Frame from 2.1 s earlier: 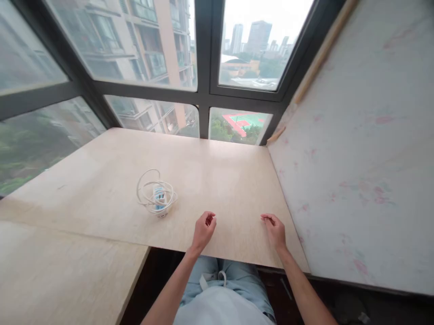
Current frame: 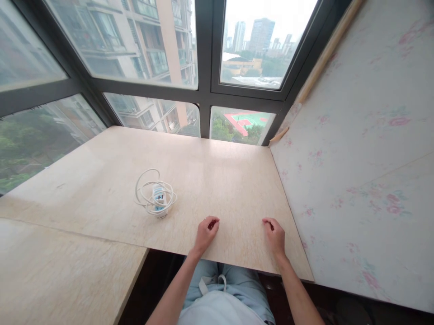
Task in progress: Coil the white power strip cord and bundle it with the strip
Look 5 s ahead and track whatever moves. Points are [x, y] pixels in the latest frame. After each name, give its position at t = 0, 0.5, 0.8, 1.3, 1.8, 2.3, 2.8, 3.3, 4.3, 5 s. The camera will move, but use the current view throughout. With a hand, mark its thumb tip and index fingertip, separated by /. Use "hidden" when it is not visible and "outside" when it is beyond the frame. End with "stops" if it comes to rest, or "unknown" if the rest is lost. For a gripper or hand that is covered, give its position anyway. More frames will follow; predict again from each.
white power strip with cord: [159, 196] [159, 196] [159, 199] [162, 207] [171, 206] [160, 205] [135, 216] [132, 217] [136, 218] [139, 219]
left hand: [217, 222]/[219, 222] [142, 206]/[131, 207] [160, 200]/[156, 199] [215, 205]/[212, 210] [207, 204]/[207, 199] [175, 204]/[172, 195] [152, 214]/[148, 205] [200, 208]/[200, 197] [225, 200]/[222, 202] [210, 192]/[208, 194]
right hand: [266, 222]/[262, 221] [266, 225]/[264, 222] [266, 225]/[264, 222] [242, 223]/[240, 220] [241, 221]/[240, 213] [255, 210]/[255, 202] [254, 201]/[252, 200] [241, 205]/[238, 198] [234, 199]/[231, 199] [240, 201]/[236, 203]

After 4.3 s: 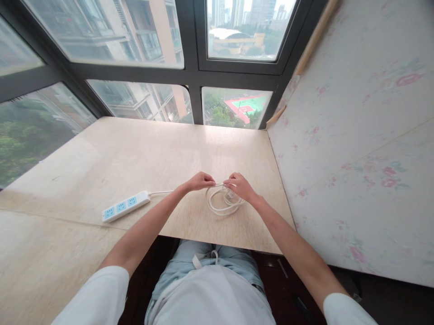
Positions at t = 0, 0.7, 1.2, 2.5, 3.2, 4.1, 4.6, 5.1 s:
white power strip with cord: [126, 206] [128, 207] [141, 205] [148, 201] [108, 204] [104, 211] [105, 211] [99, 210]
left hand: [216, 185]/[213, 187] [200, 178]/[199, 180] [157, 181]/[155, 186] [204, 180]/[204, 174] [145, 169]/[148, 170] [188, 174]/[193, 167] [200, 179]/[203, 172] [194, 175]/[198, 175]
right hand: [226, 184]/[223, 184] [231, 186]/[228, 188] [241, 186]/[240, 188] [286, 185]/[284, 189] [273, 164]/[272, 169] [263, 184]/[264, 188] [265, 194]/[267, 199] [230, 194]/[229, 188]

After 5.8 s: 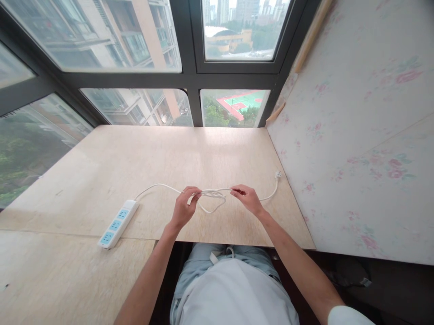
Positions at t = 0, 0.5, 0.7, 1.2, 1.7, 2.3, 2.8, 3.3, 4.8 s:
left hand: [199, 194]/[202, 193] [206, 195]/[207, 195] [208, 195]/[208, 195] [206, 190]/[204, 192] [200, 197]/[199, 191] [217, 188]/[217, 192] [179, 194]/[179, 193] [205, 192]/[205, 184] [113, 182]/[111, 187]
right hand: [231, 192]/[229, 191] [229, 192]/[226, 190] [219, 195]/[217, 189] [223, 185]/[222, 186] [227, 185]/[228, 187] [227, 183]/[228, 185] [235, 180]/[236, 183] [233, 180]/[235, 183] [240, 181]/[241, 183]

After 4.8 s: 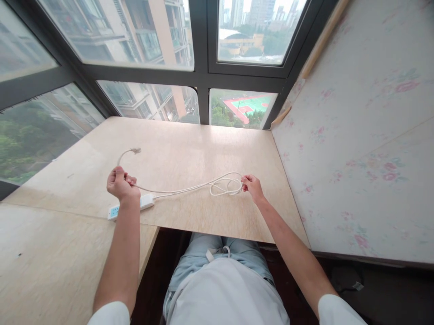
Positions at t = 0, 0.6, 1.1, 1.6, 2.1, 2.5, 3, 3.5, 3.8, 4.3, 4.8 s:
white power strip with cord: [133, 206] [127, 207] [130, 206] [128, 206] [130, 206] [126, 208] [123, 211] stops
left hand: [124, 166]/[121, 171] [179, 119]/[181, 123] [186, 143]/[187, 145] unknown
right hand: [241, 177]/[242, 180] [239, 192]/[239, 190] [239, 193]/[238, 189] [238, 191]/[239, 188] [226, 206]/[223, 196] [227, 205]/[222, 208] [254, 191]/[259, 196] [253, 181]/[261, 180] [246, 171]/[254, 170] [247, 173]/[249, 167] [211, 185]/[212, 165]

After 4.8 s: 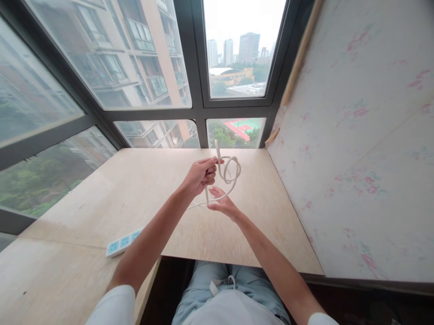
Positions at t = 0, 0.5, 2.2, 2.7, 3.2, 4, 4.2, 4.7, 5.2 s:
white power strip with cord: [126, 241] [112, 249] [184, 216] [183, 215] [178, 217] [182, 215] [181, 214] [182, 213] [186, 214]
left hand: [218, 158]/[222, 163] [202, 158]/[209, 157] [150, 198]/[143, 199] [174, 200]/[172, 207] [150, 212]/[155, 199] [198, 228]/[200, 226] [205, 227]/[206, 227] [196, 246]/[199, 245] [149, 232]/[155, 231]
right hand: [210, 208]/[211, 187] [209, 202]/[205, 202] unknown

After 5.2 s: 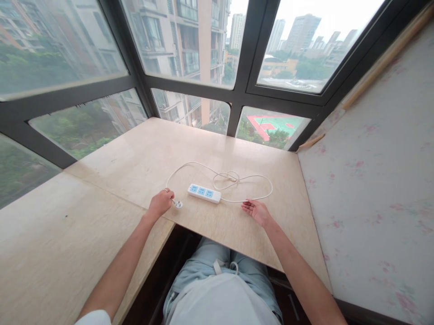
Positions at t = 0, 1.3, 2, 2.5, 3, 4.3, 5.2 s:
white power strip with cord: [204, 193] [222, 203] [226, 198] [231, 200] [229, 202] [228, 201] [226, 201]
left hand: [169, 199]/[173, 200] [215, 178]/[213, 179] [211, 165]/[209, 167] [239, 180]/[240, 179] [235, 181]/[231, 180] [235, 180]/[234, 185] [216, 178]/[218, 184]
right hand: [246, 200]/[247, 200] [241, 179]/[238, 181] [265, 182]/[262, 182] [246, 179]/[241, 176] [247, 173]/[249, 174] [245, 193]/[244, 190] [265, 189]/[261, 189]

